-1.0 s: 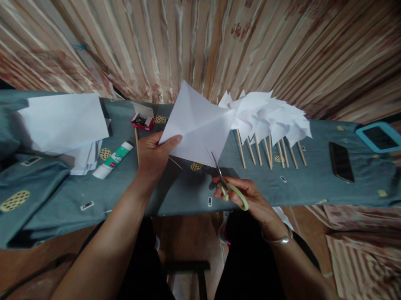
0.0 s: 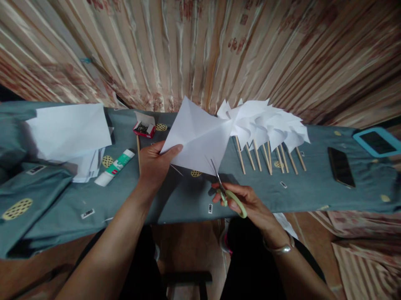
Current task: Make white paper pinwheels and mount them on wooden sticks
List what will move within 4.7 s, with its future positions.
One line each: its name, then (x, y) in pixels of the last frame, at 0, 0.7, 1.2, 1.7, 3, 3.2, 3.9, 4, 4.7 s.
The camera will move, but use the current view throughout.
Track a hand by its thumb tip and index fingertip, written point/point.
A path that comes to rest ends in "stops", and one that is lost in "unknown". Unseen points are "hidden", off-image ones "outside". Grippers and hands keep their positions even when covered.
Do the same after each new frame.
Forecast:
creased white paper square: (195, 139) (196, 140) (195, 140) (197, 142) (203, 147) (203, 147) (205, 150) (205, 151) (207, 153)
left hand: (182, 146)/(180, 145) (183, 147)/(179, 144) (182, 147)/(180, 145) (184, 149)/(182, 146) (189, 154)/(186, 154) (188, 154)/(186, 153) (192, 157)/(189, 155) (194, 158)/(190, 156) (195, 161)/(192, 159)
right hand: (227, 204)/(212, 189) (224, 208)/(211, 191) (220, 207)/(210, 192) (220, 205)/(211, 191) (219, 205)/(211, 192) (219, 204)/(212, 192) (221, 204)/(217, 194) stops

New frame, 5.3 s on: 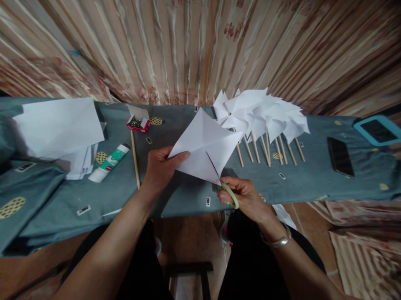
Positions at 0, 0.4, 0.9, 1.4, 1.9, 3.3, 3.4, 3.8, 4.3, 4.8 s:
creased white paper square: (203, 146) (189, 136) (205, 172) (207, 175) (196, 153) (183, 135) stops
green-handled scissors: (221, 181) (225, 190) (269, 161) (243, 164) (230, 157) (214, 189) stops
left hand: (191, 154)/(188, 153) (177, 146)/(174, 144) (190, 173)/(187, 169) (186, 159)/(187, 151) (211, 177)/(206, 167) (188, 148)/(180, 138) stops
right hand: (217, 196)/(217, 194) (235, 212)/(216, 199) (245, 177)/(253, 156) (230, 178)/(232, 163) (217, 167)/(222, 154) (211, 201)/(204, 198) (211, 201)/(203, 197) (211, 201)/(204, 199) (209, 202)/(205, 196) (209, 205)/(206, 197)

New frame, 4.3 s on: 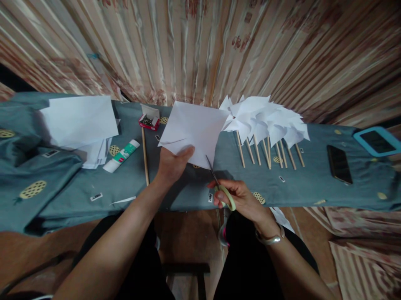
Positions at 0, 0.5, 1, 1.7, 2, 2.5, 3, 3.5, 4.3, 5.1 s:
creased white paper square: (192, 133) (192, 133) (195, 136) (194, 136) (194, 136) (200, 140) (199, 140) (201, 142) (203, 145) (204, 146)
left hand: (197, 145)/(189, 135) (197, 146)/(189, 137) (199, 149)/(191, 141) (199, 148)/(191, 141) (198, 149)/(191, 140) (201, 154)/(196, 148) (200, 153)/(195, 147) (203, 156)/(197, 150) (205, 158)/(199, 150) (205, 161)/(201, 152)

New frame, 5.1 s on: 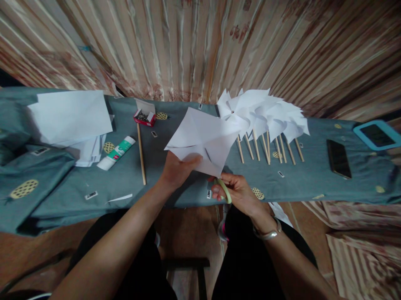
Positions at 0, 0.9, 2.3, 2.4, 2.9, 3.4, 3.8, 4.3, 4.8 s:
creased white paper square: (201, 142) (201, 143) (212, 160) (214, 155) (219, 146) (217, 147) stops
green-handled scissors: (217, 177) (217, 177) (251, 151) (254, 150) (262, 147) (258, 148) stops
left hand: (203, 157)/(198, 148) (203, 157)/(200, 147) (206, 169)/(202, 158) (208, 166)/(206, 160) (214, 175)/(209, 181) (207, 175)/(207, 180) (205, 174)/(206, 180) (207, 177)/(206, 173) (206, 183)/(206, 170)
right hand: (208, 192)/(211, 189) (208, 193)/(210, 187) (234, 160)/(237, 155) (236, 157)/(240, 152) (242, 152)/(248, 150) (239, 154)/(244, 150) stops

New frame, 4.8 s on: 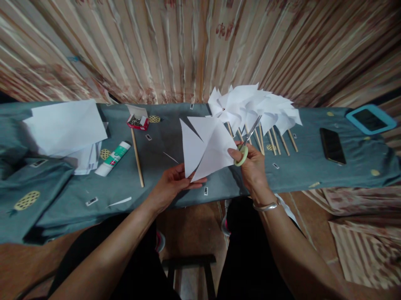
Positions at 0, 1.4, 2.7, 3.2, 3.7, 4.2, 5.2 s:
creased white paper square: (207, 145) (207, 125) (178, 130) (182, 133) (181, 132) (180, 133) (186, 136)
green-handled scissors: (246, 142) (243, 137) (206, 183) (207, 182) stops
left hand: (200, 180)/(201, 168) (191, 153)/(194, 145) (159, 133)/(163, 125) (163, 135)/(169, 130) (162, 133)/(167, 129) (161, 134)/(167, 130) (169, 137)/(174, 134)
right hand: (228, 149)/(233, 147) (224, 141)/(230, 140) (205, 193)/(197, 192) (204, 190)/(197, 190) (203, 191)/(197, 190) stops

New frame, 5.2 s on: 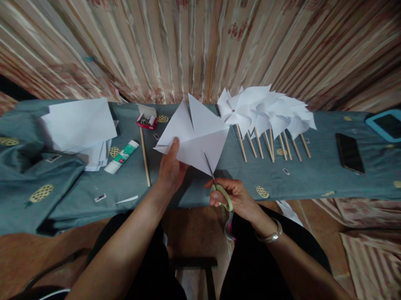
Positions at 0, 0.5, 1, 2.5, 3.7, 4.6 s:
creased white paper square: (194, 137) (194, 137) (199, 141) (204, 145) (182, 133) (222, 145)
green-handled scissors: (215, 182) (214, 182) (216, 181) (218, 179) (229, 184) (260, 141)
left hand: (177, 137)/(182, 135) (176, 136)/(181, 134) (182, 141)/(188, 138) (187, 144)/(191, 142) (163, 134)/(165, 126) (189, 145)/(209, 151)
right hand: (209, 195)/(206, 190) (208, 196)/(206, 191) (210, 192)/(207, 190) (209, 190)/(210, 189) (227, 202)/(222, 196) (239, 146)/(247, 148)

